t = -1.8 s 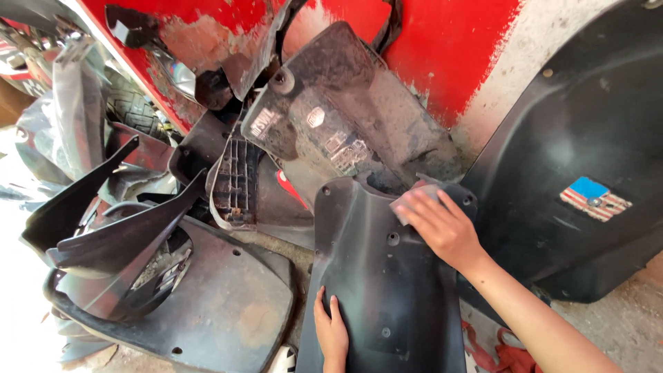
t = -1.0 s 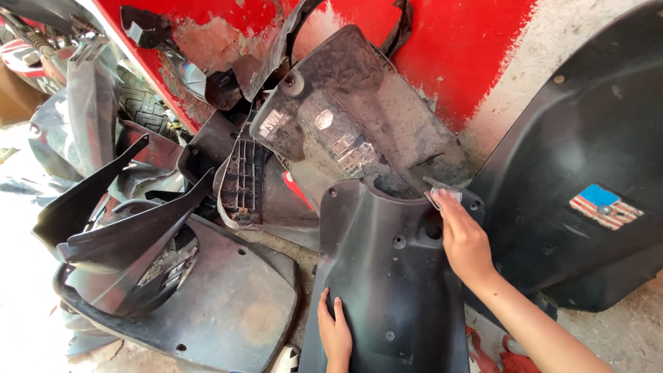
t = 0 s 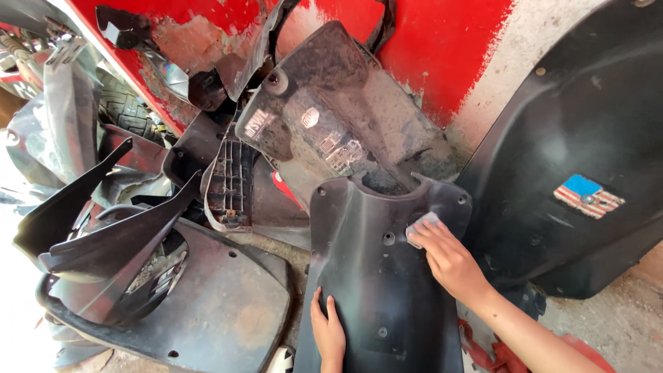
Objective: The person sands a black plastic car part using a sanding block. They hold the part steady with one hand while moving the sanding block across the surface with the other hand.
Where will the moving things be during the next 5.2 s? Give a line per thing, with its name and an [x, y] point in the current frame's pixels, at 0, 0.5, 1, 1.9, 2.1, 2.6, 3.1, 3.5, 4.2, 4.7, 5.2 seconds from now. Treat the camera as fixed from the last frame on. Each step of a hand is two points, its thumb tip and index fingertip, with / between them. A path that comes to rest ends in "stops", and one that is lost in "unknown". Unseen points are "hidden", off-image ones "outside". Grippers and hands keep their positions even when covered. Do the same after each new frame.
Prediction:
small grey sanding block: [423, 229] [417, 241] [419, 232] [418, 238] [423, 230] [416, 236] [417, 241] [418, 242] [434, 218] [417, 245] [438, 197]
left hand: [329, 298]/[318, 289] [329, 300]/[318, 291] [328, 302]/[318, 292] [328, 299]/[318, 290] [328, 301]/[318, 292] [340, 294]/[330, 282] stops
right hand: [431, 247]/[416, 230] [417, 260]/[409, 245] [420, 250]/[412, 231] [415, 257]/[410, 236] [417, 255]/[413, 234] [414, 257]/[410, 235] [414, 261]/[412, 239] [415, 263]/[409, 240] [432, 242]/[426, 224] [423, 258]/[414, 239] [445, 215]/[434, 195]

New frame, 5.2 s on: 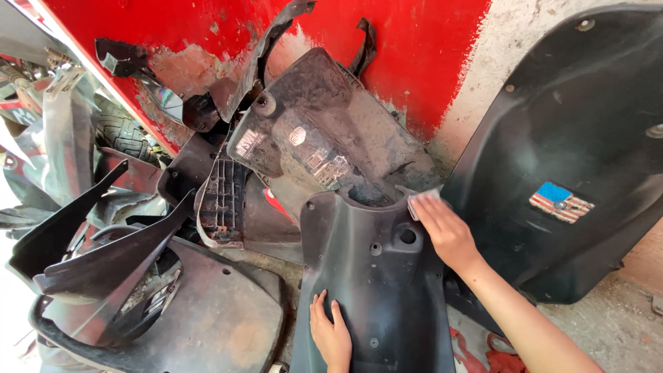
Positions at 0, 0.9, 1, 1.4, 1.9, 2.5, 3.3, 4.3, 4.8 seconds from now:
small grey sanding block: [424, 202] [408, 248] [410, 244] [416, 235] [416, 236] [412, 251] [383, 247] [346, 252] [344, 231]
right hand: [431, 220]/[419, 200] [408, 270]/[399, 249] [406, 266]/[401, 247] [408, 258]/[404, 241] [408, 258]/[405, 239] [420, 277]/[401, 251] [387, 282]/[378, 272] [354, 270]/[345, 252] [349, 254]/[345, 239]

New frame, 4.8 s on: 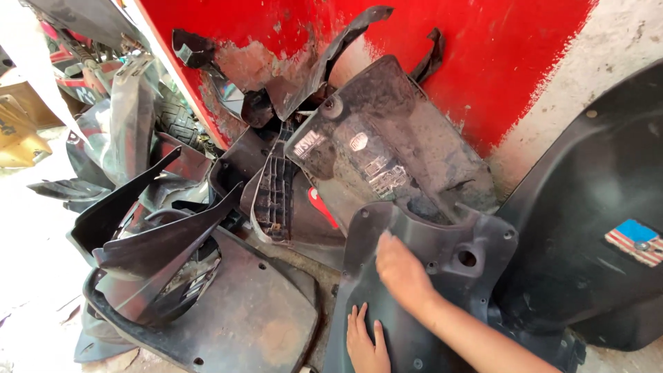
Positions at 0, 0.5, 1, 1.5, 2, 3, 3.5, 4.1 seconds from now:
black plastic panel with round hole: [420, 297] [414, 287] [414, 293] [438, 354] outside [439, 323] [434, 312] [439, 312]
small grey sanding block: [385, 241] [390, 237] [391, 255] [417, 326] outside [454, 239] [442, 263] [482, 231]
left hand: [376, 323]/[363, 305] [376, 322]/[361, 307] [375, 316]/[356, 301] [376, 308]/[324, 275] [397, 301]/[337, 264] [471, 339]/[415, 287] [428, 322]/[404, 294] [416, 318]/[396, 296]
right hand: [388, 266]/[385, 250] [384, 257]/[386, 234] [385, 274]/[388, 246] [408, 360]/[412, 323] outside [438, 260]/[445, 242] [440, 285]/[440, 260] [463, 270]/[461, 245]

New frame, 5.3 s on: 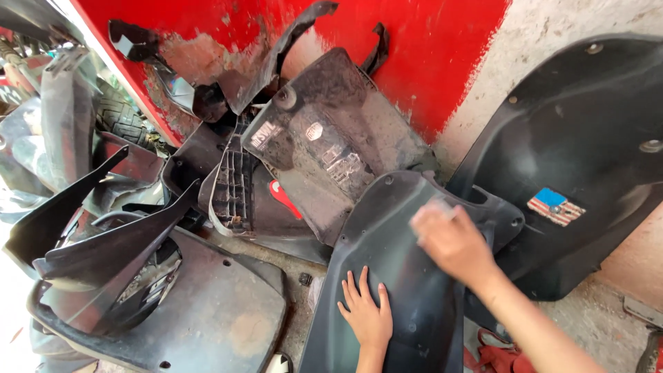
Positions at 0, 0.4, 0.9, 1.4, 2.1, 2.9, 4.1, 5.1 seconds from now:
small grey sanding block: [430, 216] [443, 215] [451, 229] [431, 265] [423, 263] [420, 247] [428, 221] [387, 233]
left hand: [381, 286]/[363, 268] [379, 285]/[363, 266] [378, 283]/[361, 265] [378, 284]/[360, 266] [378, 283]/[360, 266] [377, 283]/[360, 266] [377, 285]/[358, 268] [360, 284]/[349, 270]
right hand: [418, 252]/[410, 230] [430, 248]/[421, 228] [443, 257]/[434, 240] [437, 279]/[424, 262] [425, 280]/[416, 262] [416, 272]/[406, 248] [417, 248]/[414, 223] [377, 260]/[376, 243]

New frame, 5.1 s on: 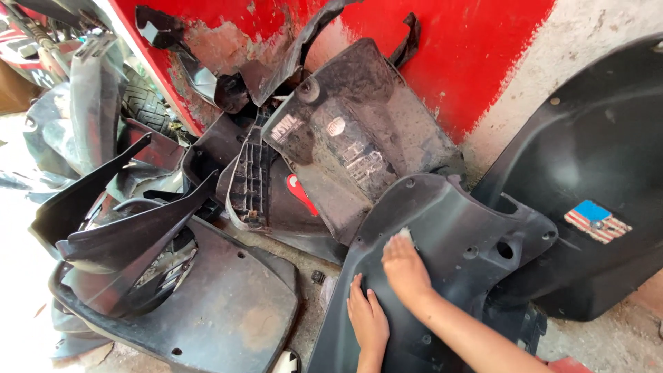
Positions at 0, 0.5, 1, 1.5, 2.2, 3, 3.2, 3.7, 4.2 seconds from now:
small grey sanding block: [400, 239] [381, 256] [376, 251] [381, 248] [374, 252] [363, 257] [369, 245] [355, 263] [367, 253]
left hand: [369, 291]/[358, 274] [366, 293]/[357, 278] [364, 293]/[356, 280] [365, 293]/[358, 280] [358, 295]/[350, 281] [359, 299]/[345, 283] stops
right hand: [388, 267]/[388, 249] [373, 273]/[375, 268] [365, 271]/[366, 265] [373, 269]/[374, 263] [363, 275]/[366, 273] [358, 274]/[358, 272] [360, 270]/[357, 267] [354, 274]/[353, 270] [357, 277]/[364, 273]

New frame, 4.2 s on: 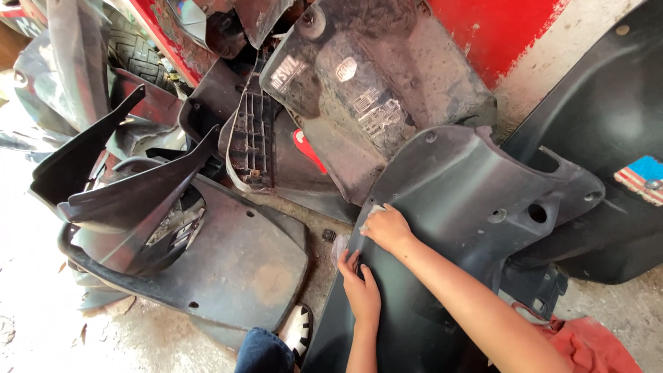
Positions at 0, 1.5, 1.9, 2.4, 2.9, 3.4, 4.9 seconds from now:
small grey sanding block: [375, 214] [389, 222] [389, 229] [420, 193] [428, 191] [405, 218] [467, 146]
left hand: [362, 266]/[347, 250] [389, 274]/[363, 245] [384, 270]/[363, 244] stops
right hand: [364, 240]/[372, 236] [385, 242]/[391, 230] [385, 242]/[391, 231] [409, 223]/[411, 212] [415, 224]/[415, 211] [405, 240]/[403, 224] [448, 182]/[450, 161]

